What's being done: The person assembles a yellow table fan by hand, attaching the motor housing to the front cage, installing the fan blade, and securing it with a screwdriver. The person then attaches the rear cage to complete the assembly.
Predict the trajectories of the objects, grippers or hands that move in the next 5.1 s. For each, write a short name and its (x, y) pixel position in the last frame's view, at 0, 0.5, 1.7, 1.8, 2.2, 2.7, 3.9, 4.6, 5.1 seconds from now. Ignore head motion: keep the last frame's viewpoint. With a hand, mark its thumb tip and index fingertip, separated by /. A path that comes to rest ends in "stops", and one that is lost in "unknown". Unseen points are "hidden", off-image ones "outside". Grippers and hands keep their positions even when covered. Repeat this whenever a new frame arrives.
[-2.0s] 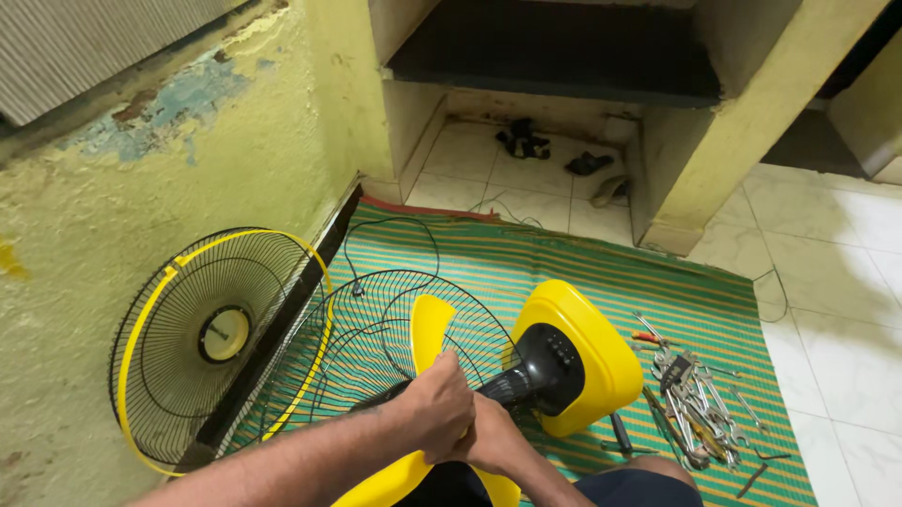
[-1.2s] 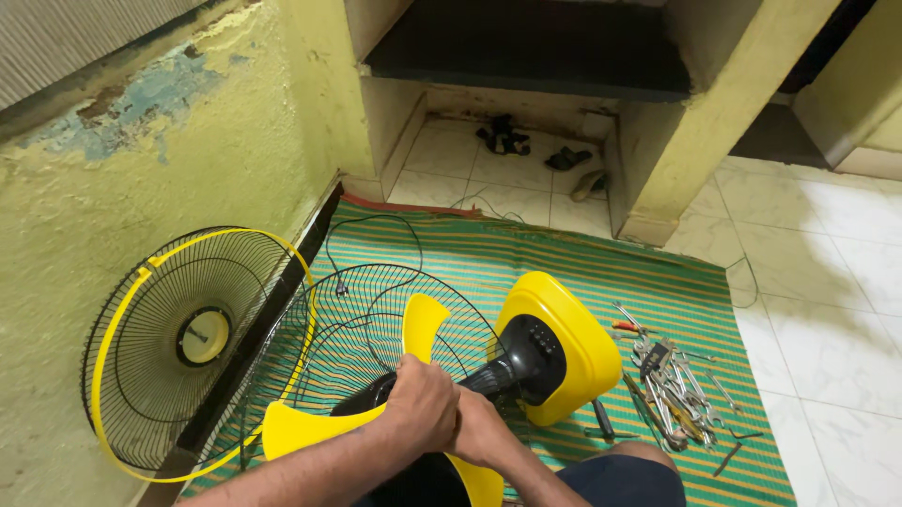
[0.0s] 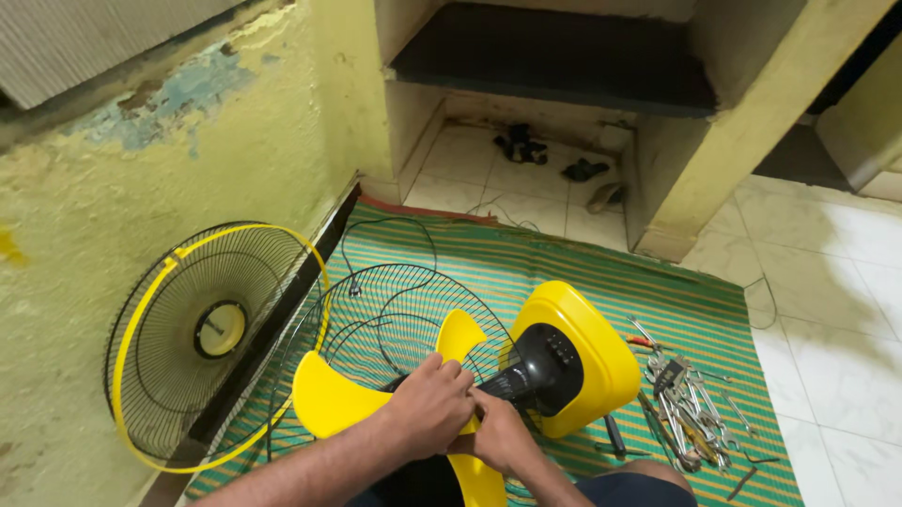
black blade locking cap: hidden hidden (450, 398) (452, 397) (454, 412) stops
yellow and black table fan body with black wire cage: (505, 383) (505, 382) (495, 374) (496, 377) (492, 379) (497, 376) (492, 376) stops
left hand: (454, 437)/(452, 405) (457, 421)/(452, 391) (433, 441)/(436, 352) (437, 447)/(444, 355) (403, 386)/(456, 365) (425, 434)/(455, 355) (434, 448)/(464, 357) stops
right hand: (446, 452)/(455, 406) (446, 443)/(455, 402) (461, 384)/(472, 380) (452, 390)/(476, 393) (447, 413)/(477, 422) (444, 415)/(471, 430) (446, 413)/(483, 434) (446, 411)/(464, 438) (442, 428)/(465, 437)

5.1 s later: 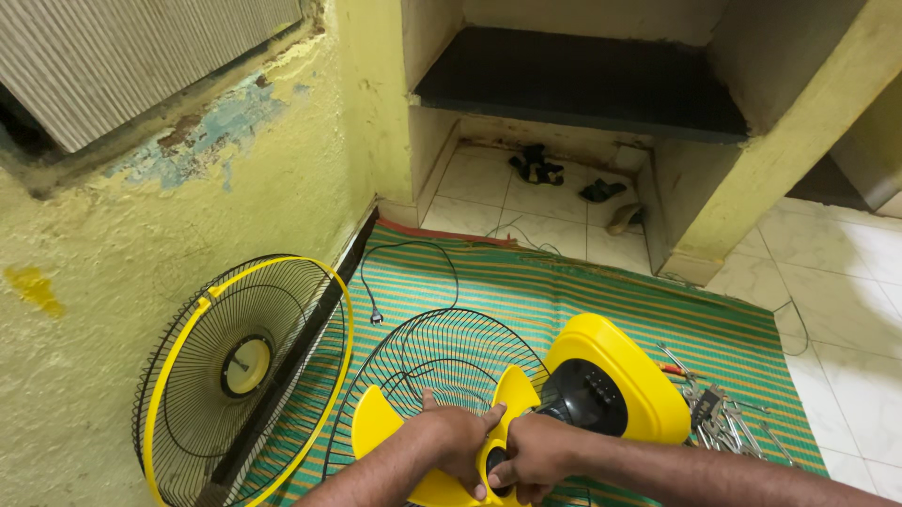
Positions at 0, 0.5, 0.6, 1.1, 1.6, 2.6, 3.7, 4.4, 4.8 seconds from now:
right hand: (493, 481)/(516, 490) (522, 483)/(516, 465) (523, 486)/(510, 459) (490, 461)/(512, 498) (521, 488)/(515, 477) (497, 482)/(519, 490) (519, 480)/(523, 460) (519, 495)/(535, 474) (505, 458)/(524, 504)

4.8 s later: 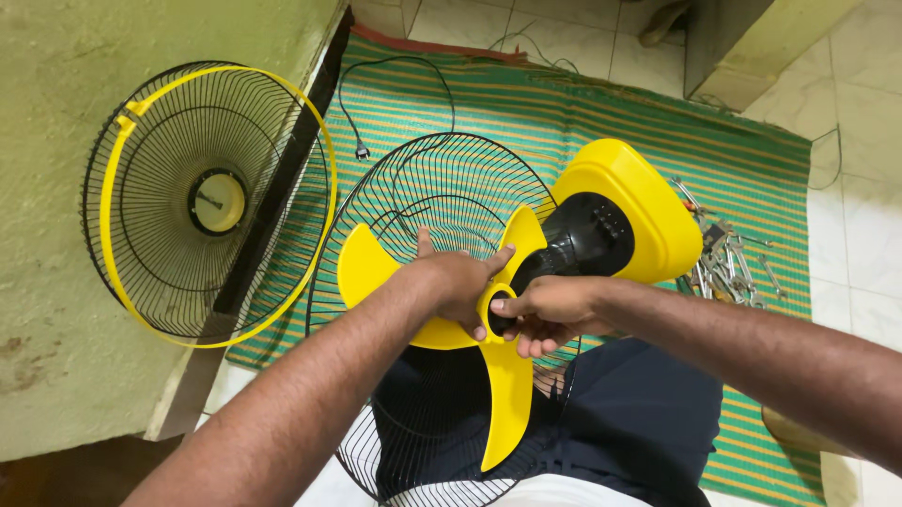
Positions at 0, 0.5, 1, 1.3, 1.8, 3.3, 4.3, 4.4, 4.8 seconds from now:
black blade locking cap: (502, 313) (497, 312) (504, 314) (501, 310) (502, 311) (508, 316) (490, 303) (489, 300) (507, 318)
left hand: (476, 343)/(509, 247) (478, 345)/(509, 248) (480, 346)/(511, 249) (479, 342)/(511, 246) (476, 343)/(509, 246) (466, 330)/(507, 222) (474, 341)/(470, 291) (473, 341)/(470, 287) (490, 335)/(500, 293)
right hand: (492, 302)/(509, 343) (514, 332)/(523, 332) (501, 321)/(532, 324) (498, 324)/(516, 332) (496, 304)/(521, 337) (525, 328)/(507, 294) (502, 319)/(509, 311) (505, 322)/(504, 303) (485, 350)/(507, 268)

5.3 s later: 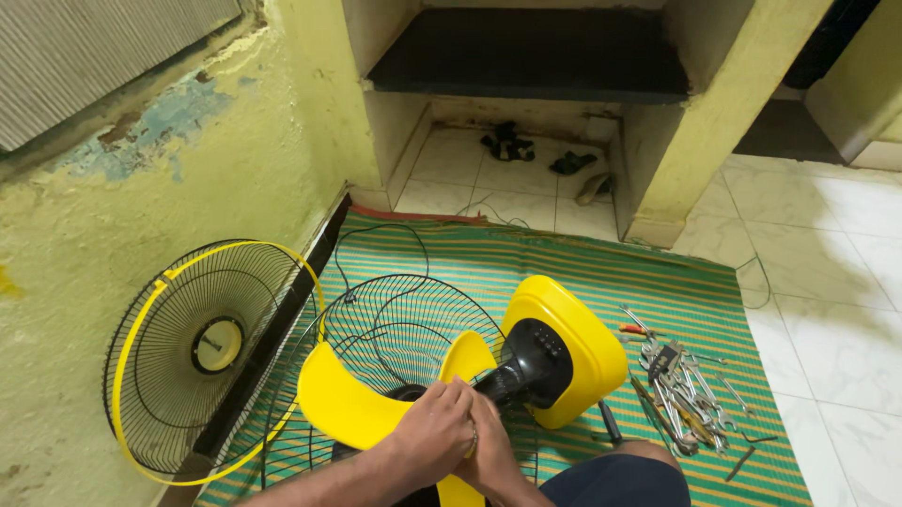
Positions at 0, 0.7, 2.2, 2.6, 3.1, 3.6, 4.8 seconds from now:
left hand: (455, 444)/(454, 419) (449, 440)/(446, 422) (452, 442)/(446, 419) (451, 445)/(445, 416) (459, 437)/(444, 415) (436, 446)/(433, 424) (451, 431)/(448, 413)
right hand: (432, 456)/(457, 386) (433, 448)/(449, 408) (426, 452)/(453, 412) (428, 454)/(455, 413) (438, 446)/(455, 413) (424, 452)/(457, 409) (437, 443)/(458, 406)

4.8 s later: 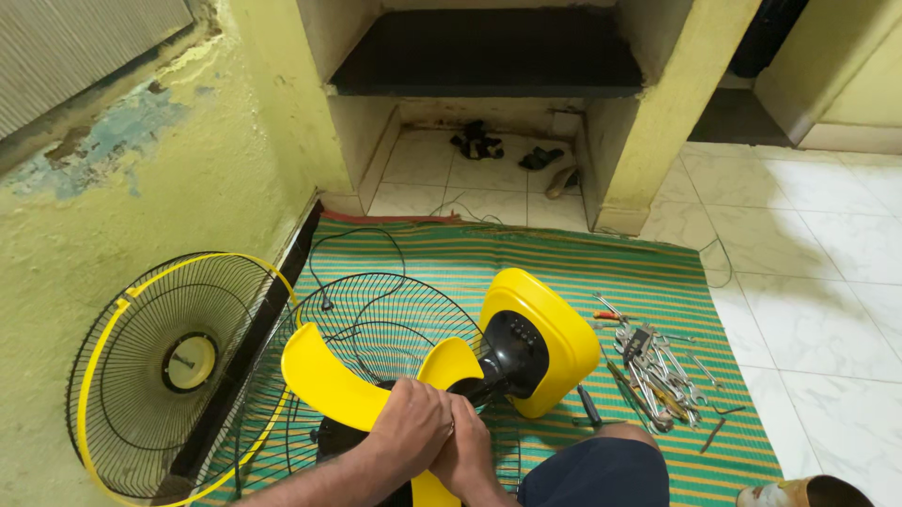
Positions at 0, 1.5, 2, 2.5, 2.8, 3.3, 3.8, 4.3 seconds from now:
yellow three-blade fan propeller: (428, 428) (429, 421) (432, 397) (471, 334) (500, 315) (500, 291) (503, 284) hidden
black blade locking cap: hidden hidden (447, 391) (480, 316) hidden hidden hidden hidden
yellow and black table fan body with black wire cage: (476, 376) (477, 376) (440, 388) (408, 352) (416, 341) (359, 347) (377, 341) (381, 340)
left hand: (430, 427)/(427, 409) (433, 418)/(426, 405) (268, 460)/(218, 403) (369, 381)/(327, 305) (399, 346)/(370, 267) (423, 338)/(394, 256) (459, 321)/(409, 242) (470, 320)/(406, 242)
right hand: (417, 440)/(437, 401) (418, 439)/(430, 398) (421, 425)/(443, 363) (479, 358)/(487, 322) (499, 325)/(500, 304) (504, 322)/(502, 305) (518, 323)/(512, 308) (533, 325)/(524, 317)

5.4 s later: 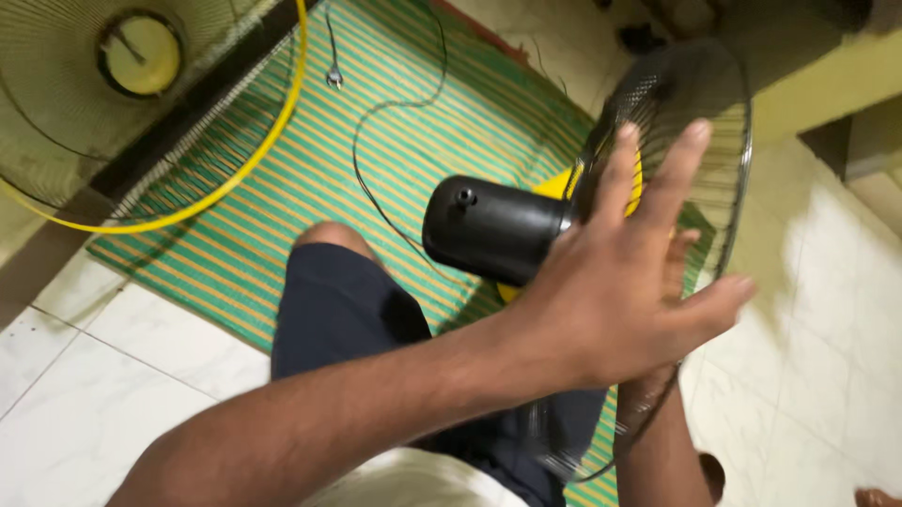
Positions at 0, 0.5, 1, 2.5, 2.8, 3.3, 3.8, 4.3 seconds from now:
yellow three-blade fan propeller: (634, 211) (482, 289) (476, 335) (457, 319) stops
black blade locking cap: hidden (500, 287) (478, 327) (472, 320) stops
yellow and black table fan body with black wire cage: (564, 237) (535, 258) (536, 298) (532, 285) (532, 290) (528, 284) stops
left hand: (726, 298)/(677, 125) (386, 339)/(346, 215) (490, 365)/(512, 286) (436, 344)/(457, 296) (434, 346)/(456, 301) (439, 345)/(461, 294) stops
right hand: (686, 249)/(645, 196) (533, 300)/(529, 284) (476, 329)/(489, 320) (466, 309)/(473, 346) (480, 350)/(479, 344) (467, 312)/(472, 349) (486, 341)/(494, 320) (470, 317)/(477, 342)

